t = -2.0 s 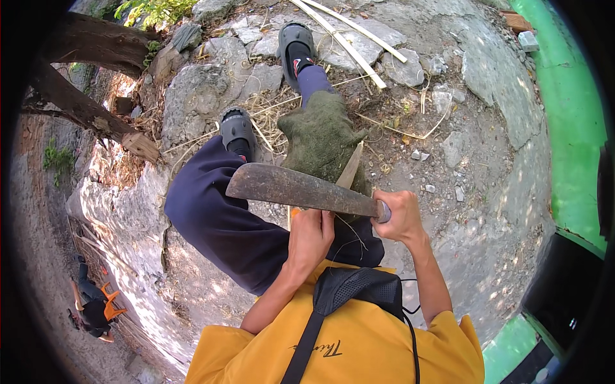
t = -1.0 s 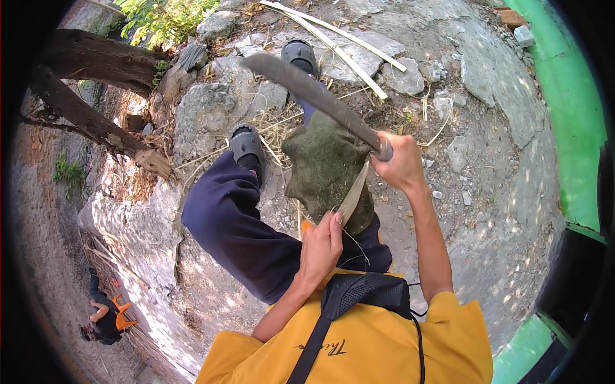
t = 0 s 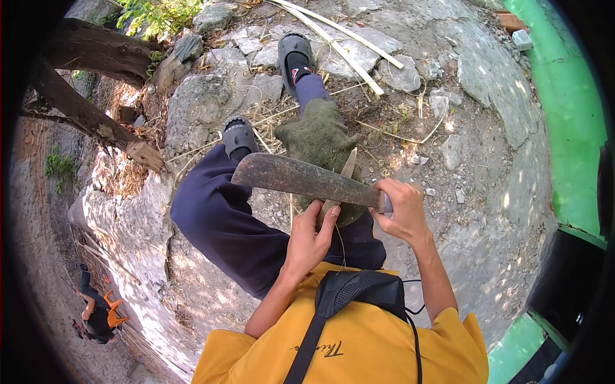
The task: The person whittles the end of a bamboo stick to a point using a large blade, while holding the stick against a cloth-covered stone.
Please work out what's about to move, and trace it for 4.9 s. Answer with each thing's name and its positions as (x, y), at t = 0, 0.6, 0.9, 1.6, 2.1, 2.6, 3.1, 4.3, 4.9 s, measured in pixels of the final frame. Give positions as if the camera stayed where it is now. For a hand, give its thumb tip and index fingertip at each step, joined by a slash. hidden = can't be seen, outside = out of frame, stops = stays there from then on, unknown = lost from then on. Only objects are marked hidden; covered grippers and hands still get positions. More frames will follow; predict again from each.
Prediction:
large rusty machete: (309, 181) (306, 200) (304, 198) (298, 191) (301, 125) (321, 163) (303, 198) (311, 188) (308, 195)
pointed bamboo stick: (331, 205) (331, 207) (329, 203) (326, 190) (335, 204) (331, 200) (333, 201) (333, 205) (333, 200)
left hand: (335, 205)/(327, 214) (331, 209)/(332, 206) (328, 203)/(331, 204) (327, 196)/(330, 192) (336, 204)/(326, 218) (332, 202)/(328, 222) (333, 201)/(334, 213) (336, 203)/(335, 219) (334, 201)/(335, 210)
right hand: (376, 205)/(379, 188) (367, 214)/(374, 201) (365, 207)/(372, 196) (364, 194)/(370, 181) (367, 150)/(375, 141) (389, 180)/(395, 171) (368, 202)/(374, 190) (375, 203)/(381, 190) (370, 200)/(375, 189)

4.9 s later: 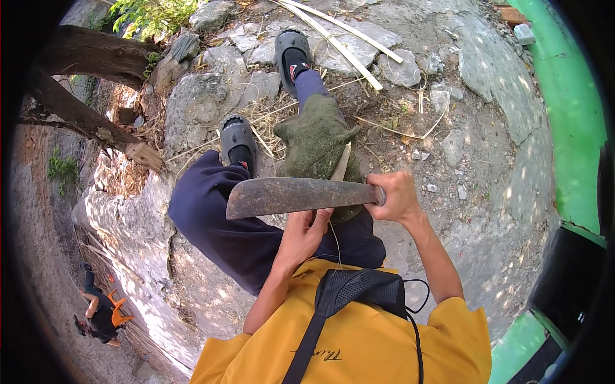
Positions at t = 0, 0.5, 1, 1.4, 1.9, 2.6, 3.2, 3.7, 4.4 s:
large rusty machete: (304, 194) (303, 185) (413, 66) (363, 117) (368, 114) (370, 100) (389, 97) (377, 115) (347, 116)
pointed bamboo stick: (328, 200) (324, 195) (321, 208) (304, 221) (300, 214) (294, 249) (294, 249) (332, 188) (312, 191)
left hand: (329, 201)/(330, 209) (330, 194)/(325, 205) (322, 202)/(318, 225) (299, 206)/(294, 235) (303, 206)/(313, 216) (276, 202)/(284, 191) (153, 248)/(129, 211) (349, 200)/(327, 172) (317, 179)/(331, 199)
right hand: (367, 199)/(372, 187) (367, 184)/(372, 173) (420, 124)/(423, 128) (392, 171)/(396, 166) (381, 182)/(389, 184) (358, 169)/(374, 173) (385, 168)/(394, 172) (385, 179)/(392, 179) (374, 183)/(382, 181)

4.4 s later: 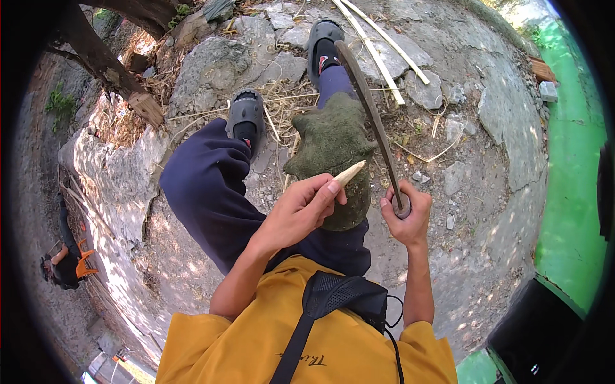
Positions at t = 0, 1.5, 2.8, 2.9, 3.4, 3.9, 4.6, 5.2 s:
large rusty machete: (375, 123) (278, 182) (275, 185) (274, 183) (286, 188) (301, 187) (319, 182) (305, 156)
pointed bamboo stick: (327, 190) (329, 197) (323, 197) (324, 197) (320, 198) (317, 211) (320, 203) (308, 209)
left hand: (335, 179)/(343, 202) (325, 200)/(331, 206) (317, 198)/(321, 203) (317, 197)/(321, 206) (315, 199)/(318, 214) (312, 204)/(309, 231) (325, 212)/(321, 217) (309, 225)/(304, 223)
right hand: (384, 196)/(391, 196) (340, 222)/(363, 156) (328, 212)/(351, 149) (328, 212)/(351, 149) (345, 221)/(363, 183) (355, 223)/(375, 200) (376, 221)/(388, 207) (366, 204)/(375, 191)

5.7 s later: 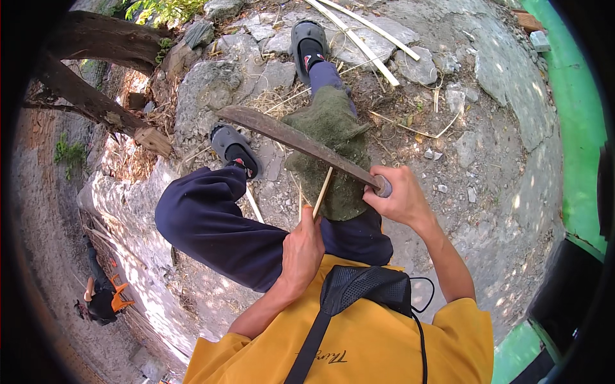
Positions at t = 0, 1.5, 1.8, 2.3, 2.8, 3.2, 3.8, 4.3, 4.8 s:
large rusty machete: (303, 143) (303, 180) (300, 188) (300, 174) (290, 172) (287, 169) (377, 50) (298, 180) (373, 84)
pointed bamboo stick: (317, 205) (321, 205) (320, 207) (322, 205) (325, 196) (325, 193) (327, 194) (331, 197) (336, 199)
left hand: (316, 220)/(310, 213) (321, 209)/(314, 216) (322, 211)/(321, 201) (318, 209)/(326, 207) (332, 196)/(324, 187) (331, 193)/(325, 182) (334, 197)/(326, 192) (336, 197)/(333, 188) (342, 200)/(334, 194)
right hand: (369, 189)/(375, 181) (382, 197)/(383, 181) (378, 199)/(380, 181) (379, 200)/(384, 182) (367, 196)/(374, 178) (361, 192)/(370, 176) (406, 126)/(412, 124) (371, 199)/(380, 181) (396, 138)/(402, 136)

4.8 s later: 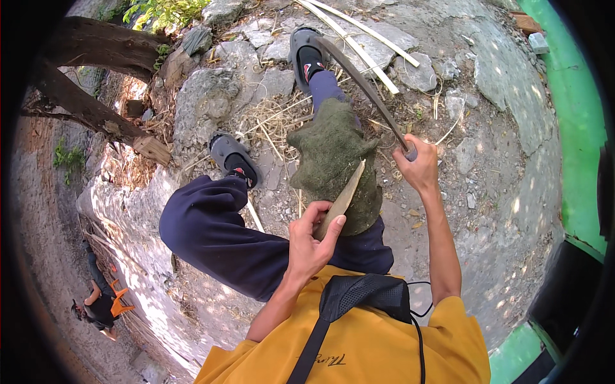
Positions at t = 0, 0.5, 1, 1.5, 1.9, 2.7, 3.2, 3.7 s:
large rusty machete: (370, 93) (302, 185) (295, 150) (394, 58) (352, 151) (308, 150) (401, 72) (303, 167)
pointed bamboo stick: (334, 213) (333, 210) (326, 202) (328, 209) (339, 208) (332, 198) (327, 208) (318, 195)
left hand: (340, 215)/(332, 208) (338, 212)/(331, 204) (332, 202)/(324, 197) (334, 210)/(325, 204) (343, 212)/(336, 205) (339, 199)/(328, 194) (332, 209)/(326, 207) (325, 199)/(321, 196)
right hand: (394, 149)/(399, 146) (374, 205)/(382, 190) (362, 184)/(373, 170) (408, 117)/(413, 120) (396, 190)/(403, 177) (366, 180)/(375, 167) (405, 125)/(408, 127) (366, 195)/(377, 181)

